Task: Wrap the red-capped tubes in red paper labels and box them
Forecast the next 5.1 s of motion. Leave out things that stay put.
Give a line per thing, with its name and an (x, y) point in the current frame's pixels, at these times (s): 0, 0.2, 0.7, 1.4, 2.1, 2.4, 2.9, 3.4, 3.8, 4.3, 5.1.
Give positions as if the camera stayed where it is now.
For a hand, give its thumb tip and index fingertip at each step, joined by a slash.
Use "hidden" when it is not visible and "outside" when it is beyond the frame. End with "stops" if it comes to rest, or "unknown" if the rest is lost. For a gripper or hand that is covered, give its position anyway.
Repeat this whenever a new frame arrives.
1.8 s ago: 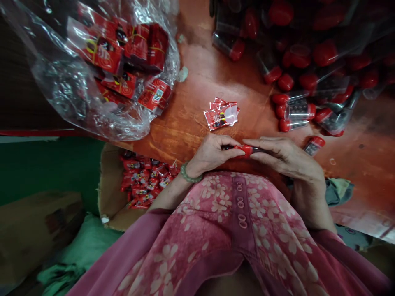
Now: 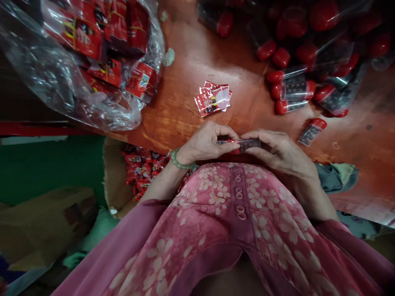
clear tube with red cap: (246, 145) (247, 135) (233, 105) (231, 96) (210, 109) (136, 157) hidden hidden hidden hidden hidden
red printed label sleeve: (228, 144) (227, 130) (215, 79) (221, 84) (204, 104) (135, 156) hidden hidden hidden hidden hidden
clear tube with red cap: (303, 90) (303, 90) (303, 90) (303, 90) (303, 90) (303, 90) (303, 90) (296, 91) (289, 93) (279, 95) (253, 121)
red printed label sleeve: (212, 101) (212, 101) (212, 101) (212, 101) (212, 101) (212, 101) (212, 101) (214, 94) (215, 96) (226, 110) (225, 123)
left hand: (241, 147)/(239, 147) (240, 138)/(238, 124) (225, 96)/(228, 100) (234, 86)/(238, 100) (213, 110)/(224, 121) (159, 160)/(163, 157) (195, 128)/(191, 107) (219, 107)/(222, 106) (221, 103)/(220, 109) (229, 113)/(226, 112) (234, 123)/(231, 125)
right hand: (246, 149)/(239, 144) (247, 142)/(242, 131) (233, 117)/(231, 100) (229, 109)/(239, 101) (211, 122)/(223, 120) (212, 123)/(215, 116) (225, 109)/(219, 107) (279, 105)/(272, 92) (293, 97)/(287, 84) (277, 101)/(291, 86) (253, 128)/(254, 115)

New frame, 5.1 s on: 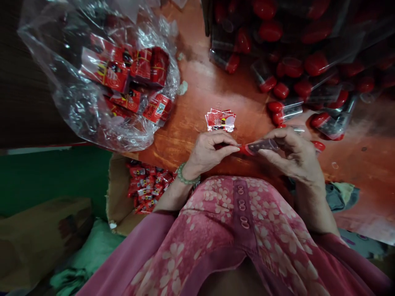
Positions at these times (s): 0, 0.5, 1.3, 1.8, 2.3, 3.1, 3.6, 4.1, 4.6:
clear tube with red cap: (259, 147) (254, 143) (253, 144) (260, 152) (257, 169) (245, 169) (238, 171) hidden hidden
red printed label sleeve: (233, 148) (236, 154) (238, 153) (245, 165) (243, 178) (237, 177) (236, 172) hidden hidden
clear tube with red cap: (291, 129) (291, 129) (291, 129) (291, 129) (291, 129) (291, 129) (291, 129) (289, 133) (286, 136)
left hand: (242, 148)/(238, 149) (243, 152)/(242, 157) (253, 153)/(246, 156) (261, 163)/(252, 164) (262, 179)/(251, 177) (251, 169)/(246, 172) (249, 162)/(243, 167) unknown
right hand: (259, 153)/(260, 142) (254, 147)/(258, 138) (254, 145)/(261, 136) (258, 153)/(264, 144) (258, 169)/(263, 154) (242, 173)/(242, 150) (238, 167)/(231, 151) (282, 143)/(278, 128) (280, 141)/(276, 134)

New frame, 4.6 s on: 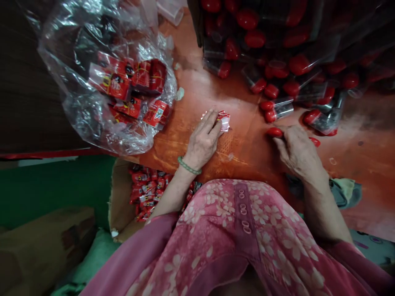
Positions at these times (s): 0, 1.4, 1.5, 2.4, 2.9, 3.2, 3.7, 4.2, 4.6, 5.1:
clear tube with red cap: (280, 133) (247, 146) (251, 148) (254, 151) (248, 154) (249, 155) (245, 155) stops
red printed label sleeve: (218, 123) (219, 138) (222, 140) (231, 148) (235, 153) (234, 155) (232, 156) (232, 154) (229, 156) (231, 154)
left hand: (225, 131)/(225, 122) (224, 146)/(220, 147) (224, 147)/(220, 149) (235, 155)/(229, 154) (236, 155)/(233, 156) (236, 156)/(233, 156) (237, 160)/(232, 166) (241, 159)/(239, 160) (237, 160)/(235, 160) (242, 158)/(239, 160)
right hand: (274, 138)/(270, 132) (246, 152)/(237, 142) (249, 154)/(239, 144) (252, 158)/(245, 147) (248, 159)/(239, 151) (245, 160)/(237, 157) (242, 159)/(236, 158) (239, 161)/(240, 159) (248, 159)/(244, 155) (247, 158)/(245, 155)

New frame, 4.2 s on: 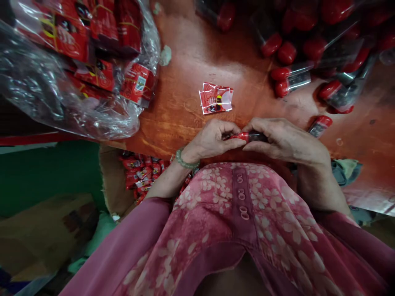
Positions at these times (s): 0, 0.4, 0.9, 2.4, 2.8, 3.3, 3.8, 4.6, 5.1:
clear tube with red cap: (251, 136) (252, 138) (251, 136) (226, 99) (226, 90) (223, 88) (223, 97) hidden hidden
red printed label sleeve: (235, 136) (231, 139) (234, 136) (209, 78) (217, 78) (216, 82) (219, 94) hidden hidden
red printed label sleeve: (216, 99) (216, 99) (216, 99) (216, 99) (216, 99) (216, 99) (216, 99) (216, 99) (221, 92)
left hand: (246, 143)/(242, 143) (242, 143)/(238, 143) (248, 141)/(242, 143) (224, 88)/(240, 92) (223, 84)/(243, 91) (227, 78)/(242, 92) (230, 100)/(245, 106) (173, 145)/(163, 128) (218, 103)/(224, 102)
right hand: (244, 144)/(244, 142) (255, 142)/(249, 138) (254, 141)/(250, 138) (230, 108)/(232, 108) (229, 102)/(235, 105) (228, 103)/(236, 100) (226, 118)/(234, 117) (227, 110)/(220, 106) (249, 116)/(246, 111)

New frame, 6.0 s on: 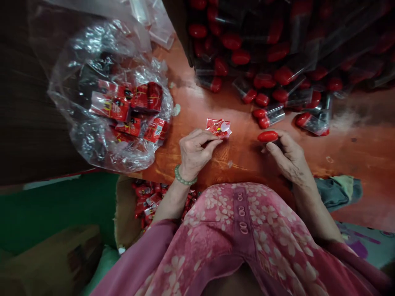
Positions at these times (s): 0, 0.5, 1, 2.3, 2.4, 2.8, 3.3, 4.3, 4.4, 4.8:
clear tube with red cap: (270, 139) (246, 149) (246, 155) (235, 154) (238, 146) (224, 143) (222, 140) (216, 136) (216, 138) (218, 145)
red printed label sleeve: (218, 136) (226, 149) (231, 157) (223, 155) (218, 146) (207, 131) (203, 128) (208, 133) (209, 134) (215, 141)
left hand: (222, 140)/(220, 141) (230, 155)/(226, 154) (234, 158)/(231, 157) (230, 156)/(229, 150) (217, 149)/(217, 133) (218, 143)/(221, 146) (216, 138)/(218, 139) (216, 138)/(231, 139) (219, 142)/(233, 143) (222, 153)/(233, 155)
right hand: (267, 145)/(262, 136) (245, 157)/(236, 149) (245, 161)/(236, 153) (234, 161)/(236, 157) (233, 153)/(235, 147) (229, 145)/(225, 138) (228, 148)/(225, 140) (222, 149)/(228, 143) (222, 151)/(228, 144) (220, 160)/(226, 148)

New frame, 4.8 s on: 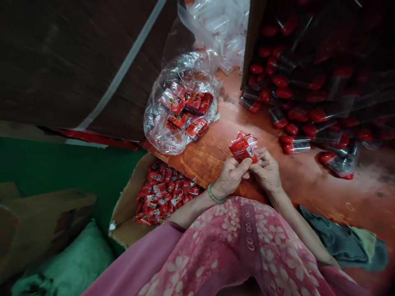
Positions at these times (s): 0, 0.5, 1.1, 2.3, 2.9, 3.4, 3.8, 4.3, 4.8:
clear tube with red cap: (246, 153) (153, 195) hidden hidden hidden hidden hidden hidden hidden
red printed label sleeve: (243, 150) (153, 194) hidden hidden hidden hidden hidden hidden hidden
clear tube with red cap: (297, 147) (297, 147) (297, 147) (301, 153) (275, 184) (275, 185) (281, 186) (268, 187) (275, 185)
red printed label sleeve: hidden (243, 144) (251, 142) (252, 152) (250, 165) (250, 173) (253, 179) stops
left hand: (251, 159)/(255, 166) (163, 198)/(154, 196) (240, 149)/(252, 144) (251, 158)/(248, 156) (249, 170)/(246, 169) (251, 179)/(247, 176) (255, 185)/(249, 183) stops
right hand: (246, 165)/(250, 159) (245, 154)/(245, 143) (248, 149)/(245, 149) (292, 157)/(294, 145) (279, 174)/(275, 166) (272, 187)/(270, 178) (280, 189)/(274, 180) (267, 190)/(262, 184) (273, 187)/(265, 183)

